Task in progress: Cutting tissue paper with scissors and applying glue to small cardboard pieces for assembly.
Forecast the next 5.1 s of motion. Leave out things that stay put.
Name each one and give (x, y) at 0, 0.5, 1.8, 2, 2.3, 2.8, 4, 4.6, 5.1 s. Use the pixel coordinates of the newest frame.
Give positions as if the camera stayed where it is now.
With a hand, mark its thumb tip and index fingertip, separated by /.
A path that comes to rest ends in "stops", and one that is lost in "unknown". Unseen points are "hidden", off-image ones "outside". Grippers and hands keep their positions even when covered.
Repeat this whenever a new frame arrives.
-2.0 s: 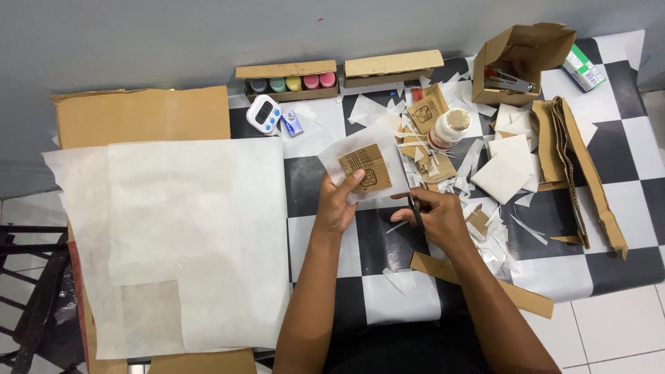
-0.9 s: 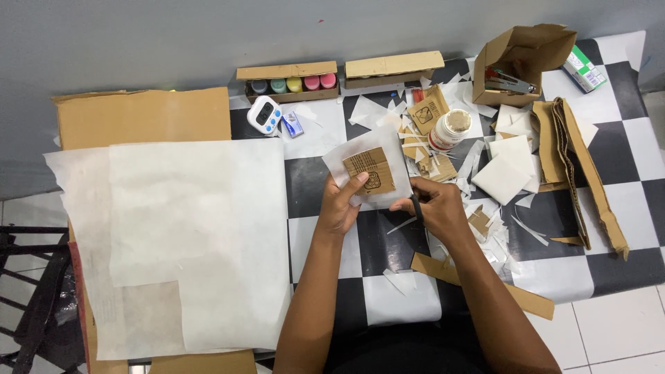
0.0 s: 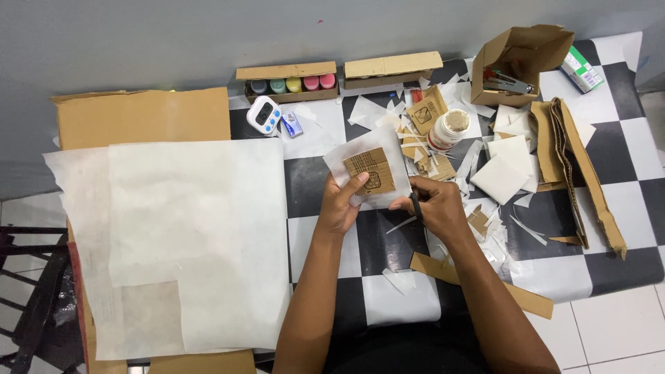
black-handled scissors: (414, 191) (413, 192) (413, 190) (417, 185) (429, 179) (420, 201) (418, 176) stops
right hand: (390, 203)/(396, 189) (390, 204)/(397, 190) (393, 202)/(399, 192) (394, 199)/(402, 189) (405, 195)/(410, 175) (401, 223)/(403, 202) (395, 192)/(402, 189) (391, 189)/(406, 195) (388, 187)/(402, 192)

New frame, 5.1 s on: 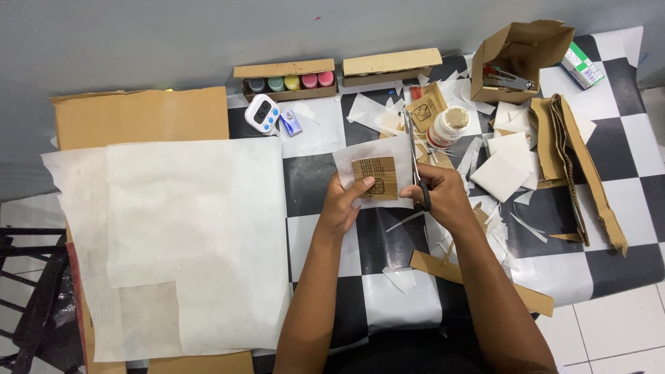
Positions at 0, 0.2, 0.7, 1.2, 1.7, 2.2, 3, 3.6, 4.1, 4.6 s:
printed cardboard square on white tissue paper: (374, 175) (375, 175) (393, 184) (392, 173) (389, 175) (390, 176) (371, 170) stops
black-handled scissors: (418, 172) (420, 170) (440, 172) (450, 175) (448, 176) (450, 177) (433, 222) (429, 214) (427, 212) (426, 210)
left hand: (371, 179)/(368, 158) (372, 179)/(369, 158) (378, 185)/(381, 155) (389, 179)/(389, 160) (386, 179)/(385, 161) (387, 177)/(384, 163) (366, 171)/(362, 156) (368, 171)/(363, 154) stops
right hand: (388, 185)/(402, 190) (398, 182)/(405, 183) (397, 185)/(417, 158) (402, 173)/(423, 166) (402, 185)/(422, 173) (404, 187)/(421, 174) (423, 253)/(412, 221) (414, 245)/(408, 214) (413, 239)/(410, 213) (412, 234)/(411, 211)

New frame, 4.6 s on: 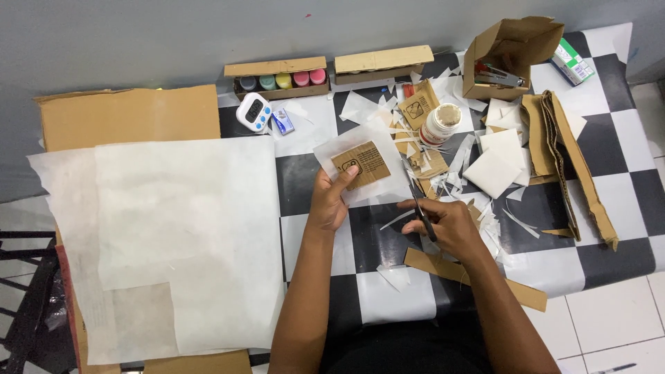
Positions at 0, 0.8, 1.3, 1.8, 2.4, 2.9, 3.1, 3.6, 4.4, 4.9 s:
black-handled scissors: (418, 205) (417, 200) (414, 194) (414, 194) (415, 194) (415, 193) (414, 192) (413, 189) stops
right hand: (404, 229)/(403, 207) (400, 227)/(400, 198) (400, 219)/(398, 195) (398, 217)/(398, 195) (397, 219)/(398, 195) (398, 214)/(400, 196) (397, 211)/(399, 195) (397, 202)/(399, 186) (392, 202)/(395, 186) (392, 200)/(396, 189)

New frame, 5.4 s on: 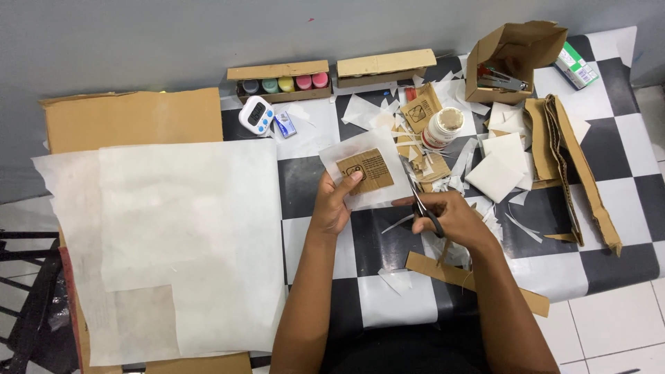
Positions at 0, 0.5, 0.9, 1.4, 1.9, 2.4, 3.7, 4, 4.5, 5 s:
printed cardboard square on white tissue paper: (365, 170) (376, 178) (378, 178) (378, 178) (378, 177) (377, 177) (356, 158) stops
black-handled scissors: (418, 198) (428, 188) (421, 174) (422, 173) (423, 173) (422, 177) (430, 220) (428, 220) (429, 219) (425, 213)
left hand: (360, 171)/(355, 155) (375, 179)/(372, 163) (376, 178)/(375, 162) (375, 177)/(374, 162) (375, 177)/(374, 161) (376, 177)/(373, 161) (355, 158)/(349, 145) (353, 159)/(345, 146) (348, 157)/(340, 143) (345, 157)/(339, 145)
right hand: (402, 227)/(397, 203) (401, 211)/(414, 209) (395, 200)/(408, 197) (392, 199)/(403, 193) (392, 198)/(403, 192) (389, 196)/(406, 196) (428, 241)/(439, 214) (428, 241)/(433, 215) (428, 237)/(434, 237) (426, 231)/(433, 246)

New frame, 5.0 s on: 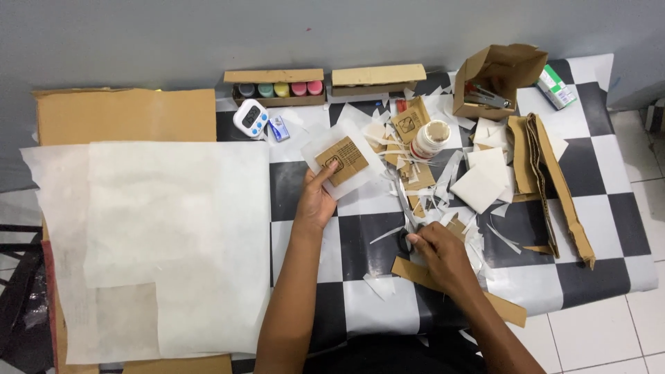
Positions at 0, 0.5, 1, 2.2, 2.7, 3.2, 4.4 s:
printed cardboard square on white tissue paper: (342, 160) (358, 168) (355, 180) (351, 172) (353, 173) (352, 172) (346, 166)
black-handled scissors: (407, 213) (402, 216) (394, 220) stops
flat wooden glue applicator stick: hidden hidden hidden hidden (438, 139) (435, 133) (459, 124)
left hand: (336, 161)/(330, 149) (355, 166)/(352, 155) (345, 178)/(348, 178) (349, 170)/(347, 168) (351, 171)/(349, 169) (349, 170)/(348, 165) (340, 167)/(341, 157)
right hand: (410, 234)/(417, 249) (364, 184)/(371, 180) (356, 187)/(365, 174) (385, 171)/(400, 153) (437, 137)/(437, 134) (442, 130)/(442, 127) (490, 120)/(491, 121)

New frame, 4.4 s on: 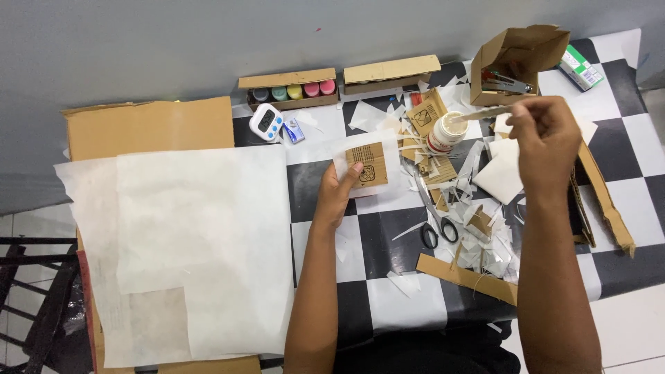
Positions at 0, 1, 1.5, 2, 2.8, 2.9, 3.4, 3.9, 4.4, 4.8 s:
flat wooden glue applicator stick: (483, 113) (394, 157) (394, 154) (396, 154) (392, 157) (418, 152) (473, 118) (454, 121) (452, 121) (455, 128)
right hand: (517, 107)/(519, 108) (419, 165)/(420, 158) (419, 159)/(417, 154) (423, 159)/(422, 153) (420, 163)/(418, 158) (437, 158)/(436, 153) (493, 116)/(488, 106) (463, 110)/(461, 118) (467, 118)/(462, 118) (461, 125)/(458, 119)

